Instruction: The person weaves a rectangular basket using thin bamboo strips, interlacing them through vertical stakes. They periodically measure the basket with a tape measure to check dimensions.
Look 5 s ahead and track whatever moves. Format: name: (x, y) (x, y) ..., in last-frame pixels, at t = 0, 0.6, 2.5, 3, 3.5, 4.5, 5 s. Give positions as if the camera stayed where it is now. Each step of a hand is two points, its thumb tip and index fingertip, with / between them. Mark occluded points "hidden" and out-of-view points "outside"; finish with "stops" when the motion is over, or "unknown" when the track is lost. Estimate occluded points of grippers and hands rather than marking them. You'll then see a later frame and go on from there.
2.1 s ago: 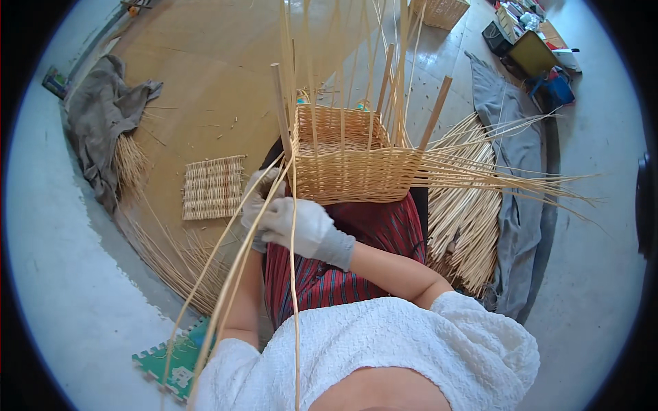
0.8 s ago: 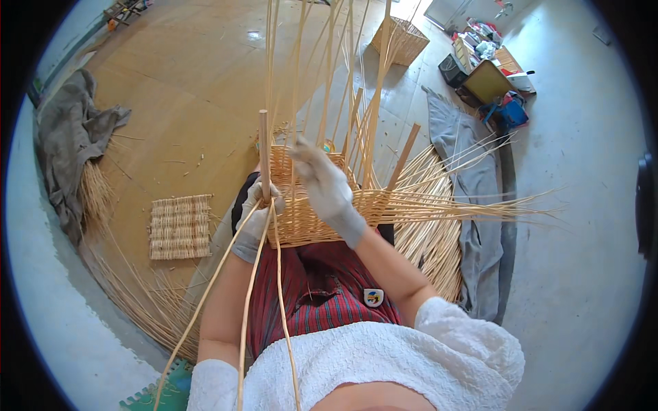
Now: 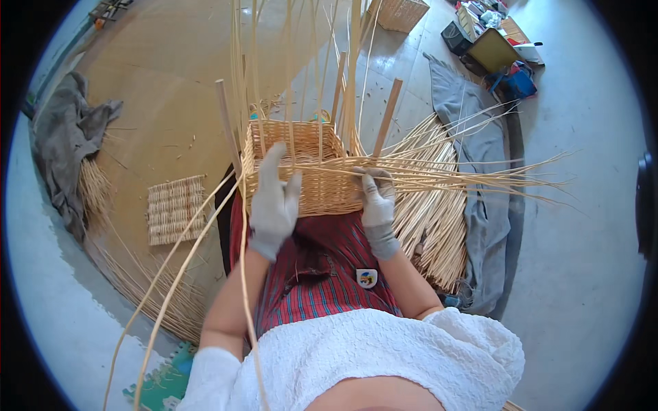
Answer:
partly woven rectangular basket: (303, 173) (307, 177) (296, 175) (303, 177) (312, 174) (303, 175) (319, 170)
left hand: (294, 170)/(284, 167) (334, 149)/(325, 140) (231, 166)/(235, 166) (277, 199)/(269, 163) (296, 179)/(301, 153) (365, 181)/(363, 135) (314, 145)/(314, 137)
right hand: (366, 177)/(370, 168) (383, 171)/(385, 159) (242, 211)/(226, 197) (322, 132)/(324, 117) (372, 194)/(368, 184) (422, 155)/(416, 139) (356, 155)/(367, 150)

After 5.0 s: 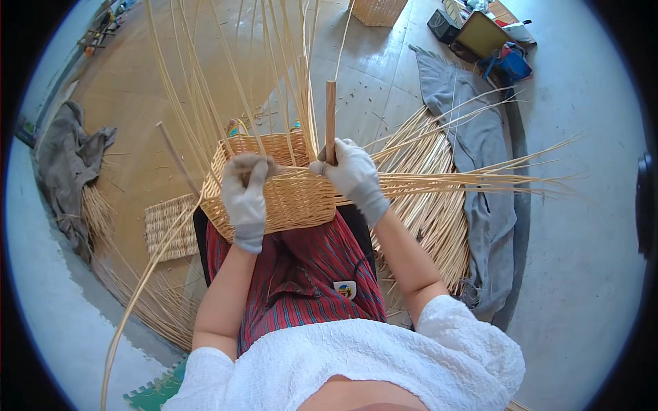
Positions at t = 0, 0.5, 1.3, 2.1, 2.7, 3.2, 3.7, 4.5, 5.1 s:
partly woven rectangular basket: (276, 185) (266, 191) (262, 192) (265, 190) (274, 195) (265, 188) (266, 191) (272, 187) (269, 178)
left hand: (263, 162)/(262, 153) (287, 207)/(288, 189) (287, 167)/(284, 165) (166, 187)/(187, 169) (219, 181)/(217, 192) (237, 205)/(221, 193) (254, 173)/(236, 152) (207, 207)/(199, 197) (195, 192)/(201, 189)
right hand: (316, 163)/(329, 156) (323, 154)/(335, 138) (327, 178)/(329, 151) (256, 214)/(256, 219) (198, 111)/(195, 74) (321, 165)/(321, 159) (319, 147)/(319, 123) (204, 247)/(176, 225) (129, 235)/(125, 233)

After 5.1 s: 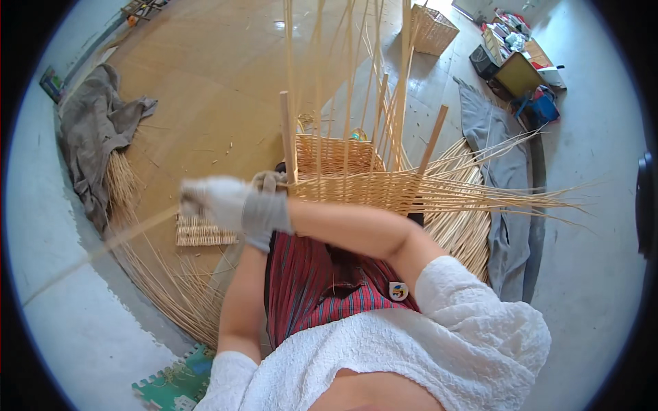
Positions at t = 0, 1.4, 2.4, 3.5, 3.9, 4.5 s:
partly woven rectangular basket: (347, 180) (348, 192) (348, 190) (352, 196) (352, 196) (337, 186)
blue tape measure: hidden hidden hidden hidden (400, 259) (366, 248)
left hand: (272, 177)/(276, 176) (314, 179)/(306, 171) (369, 165)/(358, 157) (377, 273)/(381, 259) (394, 251)/(395, 247) (348, 150)/(349, 122)
right hand: (195, 204)/(190, 202) (383, 183)/(379, 177) (397, 118)/(403, 86) (388, 296)/(386, 279) (389, 266)/(391, 236) (360, 254)/(354, 240)

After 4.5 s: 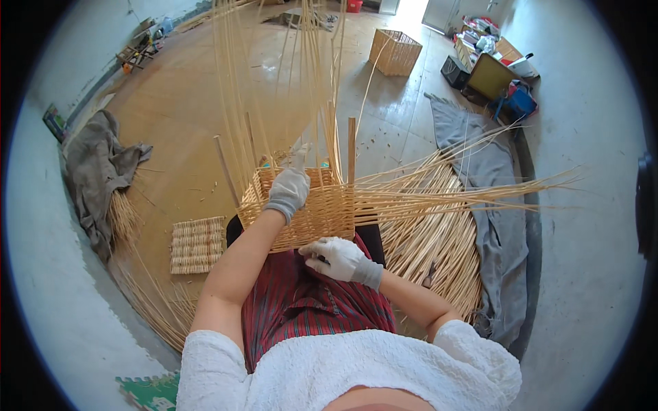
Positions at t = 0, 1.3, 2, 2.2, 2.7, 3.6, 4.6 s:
partly woven rectangular basket: (300, 208) (306, 206) (306, 206) (306, 206) (318, 200) (248, 176) (329, 205)
blue tape measure: (320, 258) (348, 183) (403, 119) (400, 122) (382, 234) hidden (383, 115)
left hand: (306, 174)/(305, 149) (284, 181)/(288, 177) (224, 134)/(229, 127) (222, 133)/(228, 127) (297, 177)/(284, 155) (194, 157)/(181, 132) (285, 205)/(273, 162)
right hand: (313, 264)/(308, 252) (345, 187)/(335, 161) (390, 120)/(400, 118) (388, 122)/(398, 119) (375, 235)/(374, 237) (345, 213)/(348, 208) (420, 104)/(400, 111)

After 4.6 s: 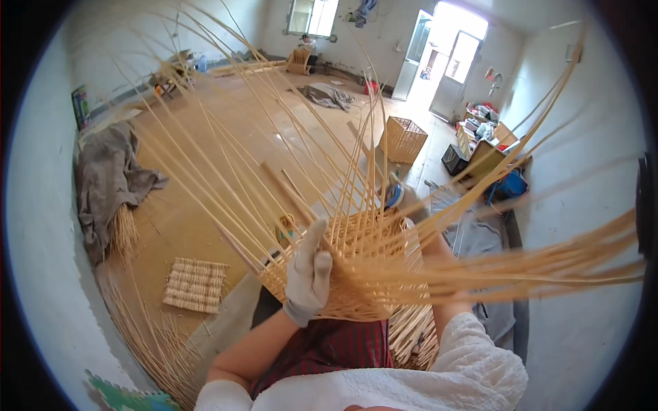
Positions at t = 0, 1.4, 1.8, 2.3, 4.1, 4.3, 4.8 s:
partly woven rectangular basket: (344, 265) (332, 254) (330, 231) (313, 268) stops
blue tape measure: (393, 195) (392, 249) (387, 225) (362, 282) (351, 308) (317, 233) (394, 187)
left hand: (327, 252)/(318, 218) (285, 199)/(295, 204) (269, 159)/(278, 174) (253, 208)/(259, 229) (259, 218)/(262, 211) (271, 218)/(277, 198) (249, 181)/(250, 182)
right hand: (423, 188)/(407, 193) (401, 229)/(384, 238) (404, 203)/(380, 213) (380, 263)/(356, 266) (354, 286)/(346, 292) (309, 232)/(312, 240) (388, 187)/(391, 195)

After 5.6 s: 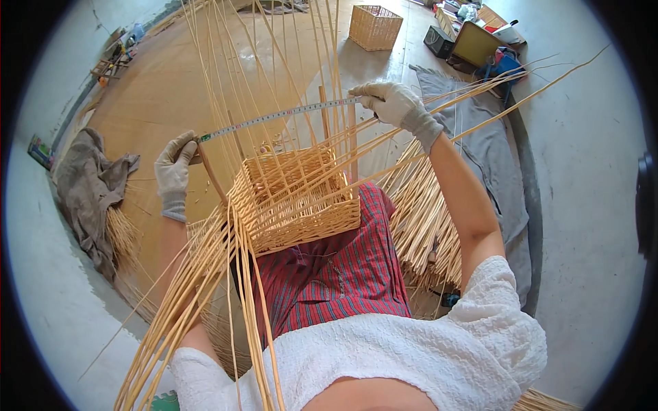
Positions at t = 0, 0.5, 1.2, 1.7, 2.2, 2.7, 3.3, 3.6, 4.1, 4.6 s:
blue tape measure: (370, 101) (348, 293) hidden hidden hidden hidden hidden hidden hidden hidden
left hand: (193, 143)/(191, 134) (241, 251)/(239, 246) (291, 245)/(274, 221) (275, 185)/(252, 170) (283, 207)/(252, 191) (274, 229)/(278, 235) (275, 220)/(279, 227) (279, 226)/(279, 232) (284, 218)/(272, 211) (306, 215)/(301, 220)
right hand: (363, 100)/(354, 93) (342, 287)/(337, 276) (334, 212)/(313, 226) (286, 145)/(284, 133) (241, 170)/(241, 164) (332, 221)/(340, 214) (242, 158)/(231, 129) (328, 212)/(321, 205) (341, 209)/(335, 206) (321, 176)/(318, 157)

